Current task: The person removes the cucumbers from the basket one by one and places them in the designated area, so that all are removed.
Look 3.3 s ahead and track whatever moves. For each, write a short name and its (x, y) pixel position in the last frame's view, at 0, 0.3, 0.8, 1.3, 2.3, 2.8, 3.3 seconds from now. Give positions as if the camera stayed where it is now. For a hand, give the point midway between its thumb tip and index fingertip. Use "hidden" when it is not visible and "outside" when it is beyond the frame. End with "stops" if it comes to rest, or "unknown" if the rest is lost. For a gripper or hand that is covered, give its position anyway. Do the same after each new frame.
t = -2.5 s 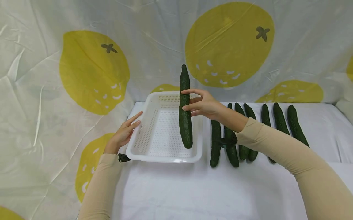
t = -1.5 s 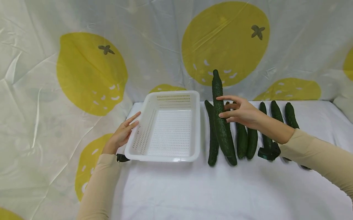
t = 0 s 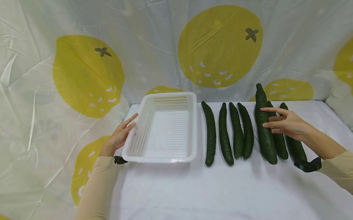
long dark green cucumber: (264, 123) (273, 124) (290, 126) (300, 125) (309, 133) stops
right hand: (259, 116) (269, 116) (284, 116) (294, 116) (301, 124) (301, 124) unknown

